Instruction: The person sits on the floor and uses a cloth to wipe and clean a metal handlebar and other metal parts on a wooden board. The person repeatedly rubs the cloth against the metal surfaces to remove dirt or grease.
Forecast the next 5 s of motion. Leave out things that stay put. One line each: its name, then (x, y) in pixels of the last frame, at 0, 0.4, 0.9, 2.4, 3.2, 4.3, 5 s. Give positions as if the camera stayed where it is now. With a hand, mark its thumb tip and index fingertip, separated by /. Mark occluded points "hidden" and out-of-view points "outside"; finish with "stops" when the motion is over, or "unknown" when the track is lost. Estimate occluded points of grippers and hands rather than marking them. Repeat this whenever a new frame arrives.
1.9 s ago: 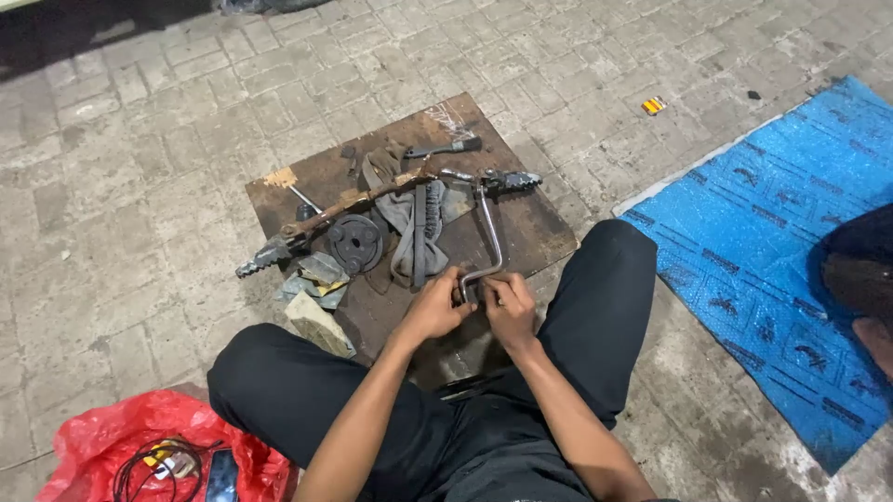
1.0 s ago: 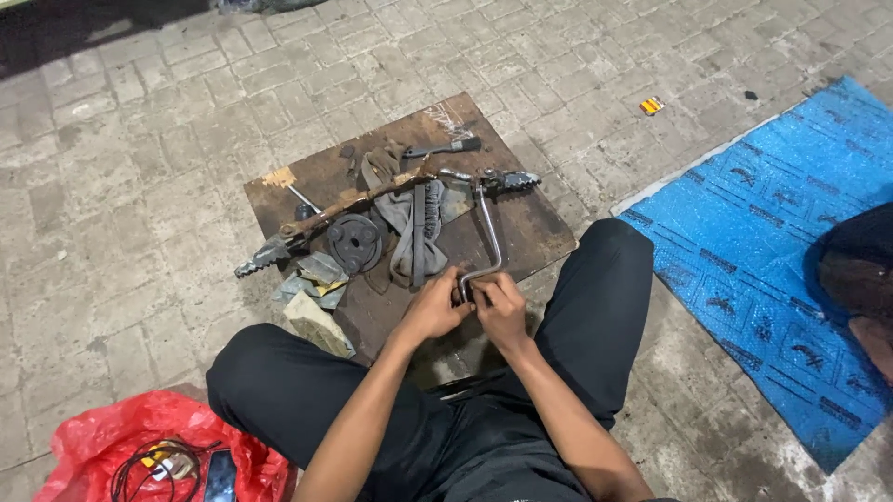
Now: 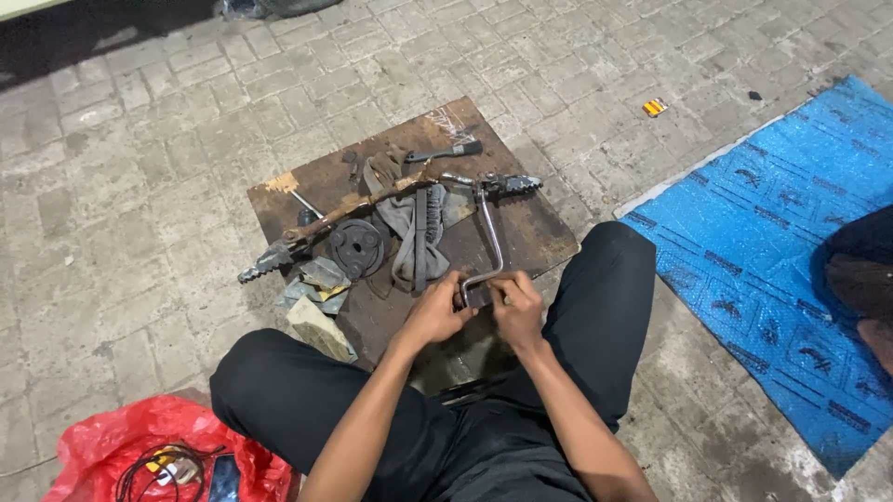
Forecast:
right hand: (492, 284)/(490, 288) (492, 281)/(488, 285) (479, 286)/(477, 289) (500, 281)/(496, 285) (498, 282)/(505, 276) (482, 282)/(495, 281) (484, 282)/(497, 282)

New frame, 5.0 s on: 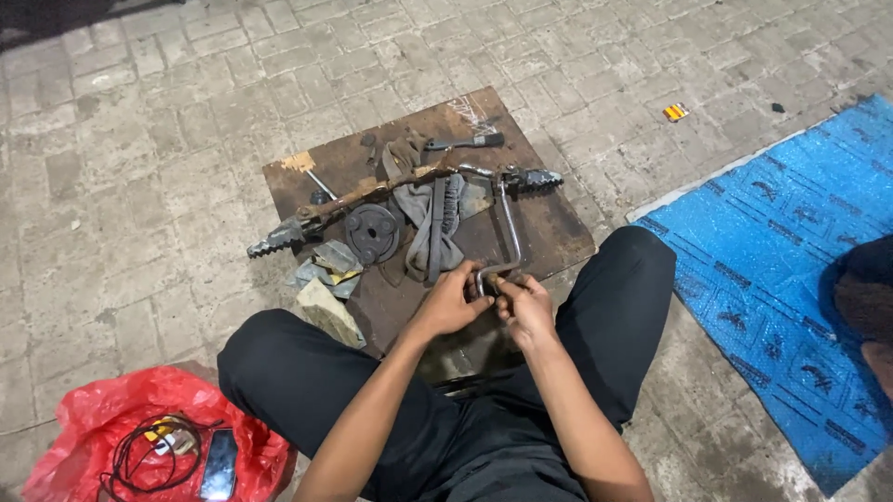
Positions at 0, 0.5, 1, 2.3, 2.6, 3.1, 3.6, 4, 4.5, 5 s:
small dark scrubbing cloth: (495, 283) (509, 280) (509, 285) (521, 281) (502, 285) (497, 284) stops
right hand: (497, 277)/(511, 278) (520, 271)/(531, 276) (517, 274)/(520, 273) (527, 273)/(526, 269) (507, 277)/(505, 276) (497, 282)/(499, 279) (488, 282)/(488, 279) (485, 287)/(483, 281) (491, 292)/(484, 285) (493, 288)/(487, 282)

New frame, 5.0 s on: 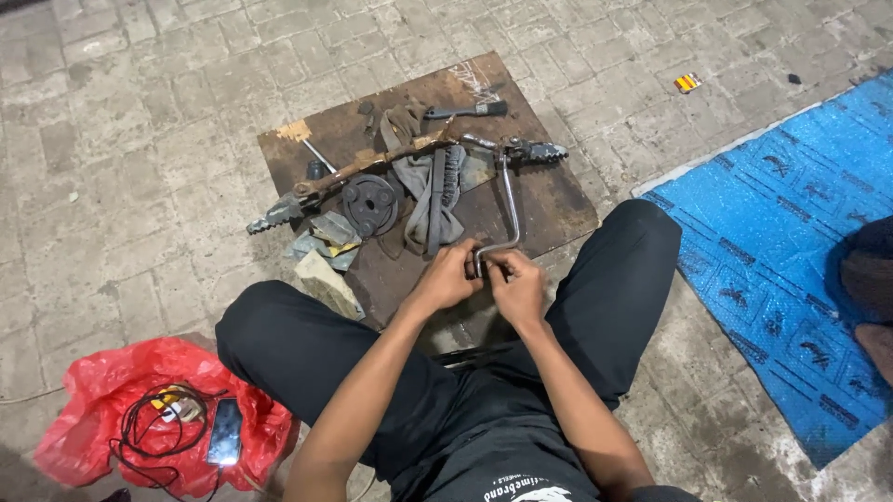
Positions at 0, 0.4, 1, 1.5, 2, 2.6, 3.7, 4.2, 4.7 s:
small dark scrubbing cloth: (491, 265) (505, 260) (480, 262) (479, 266) (481, 266) (480, 266) (495, 254) (508, 253) (492, 249)
left hand: (481, 282)/(480, 254) (476, 285)/(475, 257) (477, 282)/(459, 241) (478, 283)/(460, 241) (478, 284)/(471, 255) (477, 282)/(473, 257) (484, 280)/(469, 239) (482, 279)/(476, 251) (477, 278)/(471, 249)
right hand: (492, 265)/(487, 259) (510, 258)/(505, 252) (486, 261)/(481, 256) (497, 265)/(480, 259) (500, 268)/(483, 262) (494, 272)/(480, 264) (504, 252)/(493, 248) (514, 242)/(515, 240) (498, 246)/(497, 250)

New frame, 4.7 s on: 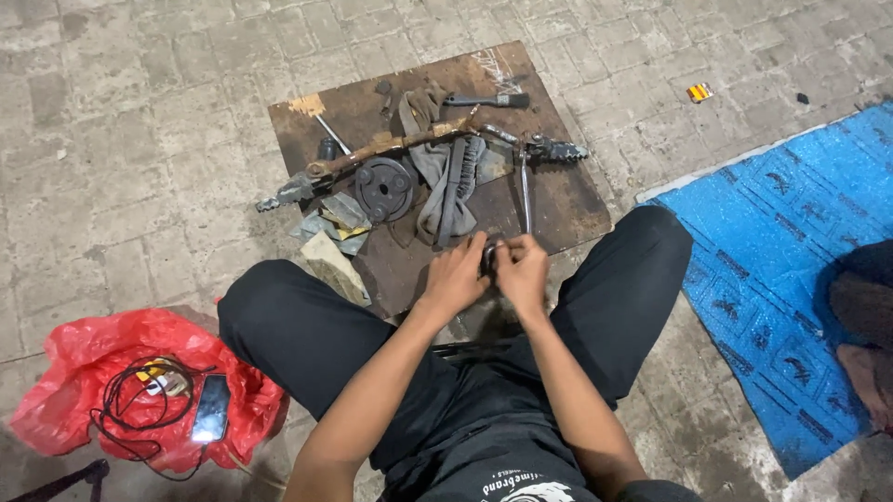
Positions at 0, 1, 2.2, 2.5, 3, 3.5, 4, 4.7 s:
small dark scrubbing cloth: (498, 248) (491, 241) (486, 247) stops
right hand: (504, 245)/(503, 249) (504, 241)/(502, 238) (485, 259)/(488, 254) (484, 259)/(487, 255) (487, 249)/(488, 244) stops

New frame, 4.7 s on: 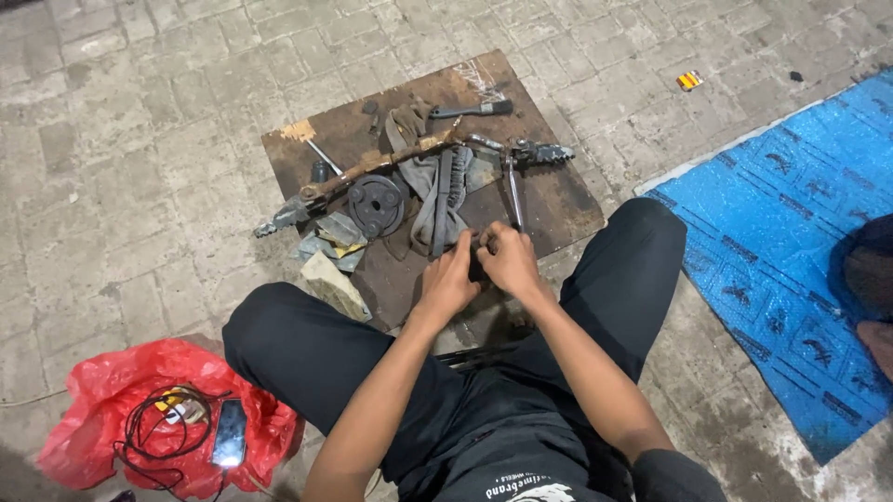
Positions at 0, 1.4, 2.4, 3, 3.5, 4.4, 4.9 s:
small dark scrubbing cloth: (481, 243) (518, 245) (505, 246) stops
left hand: (473, 282)/(468, 236) (482, 282)/(477, 256) (481, 281)/(484, 249) (480, 280)/(480, 250) (479, 278)/(487, 246) (479, 279)/(478, 250) (480, 278)/(472, 255)
right hand: (485, 252)/(484, 246) (516, 242)/(517, 237) (509, 243)/(509, 238) (506, 248)/(504, 244) (509, 244)/(509, 242) (498, 247)/(499, 244) (503, 243)/(504, 237)

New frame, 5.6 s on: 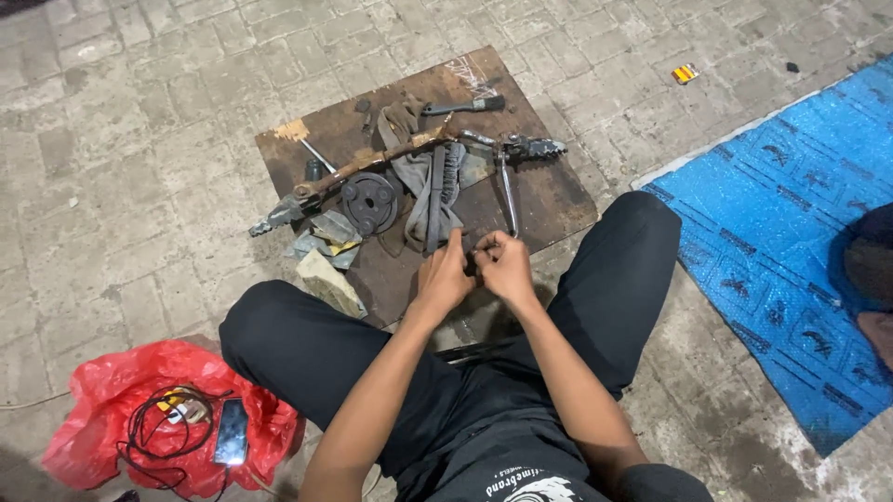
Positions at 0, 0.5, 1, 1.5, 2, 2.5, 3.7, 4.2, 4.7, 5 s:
left hand: (469, 276)/(458, 238) (469, 280)/(462, 250) (464, 281)/(461, 239) (462, 279)/(462, 235) (458, 279)/(460, 236) (450, 274)/(458, 232) (456, 278)/(462, 235) stops

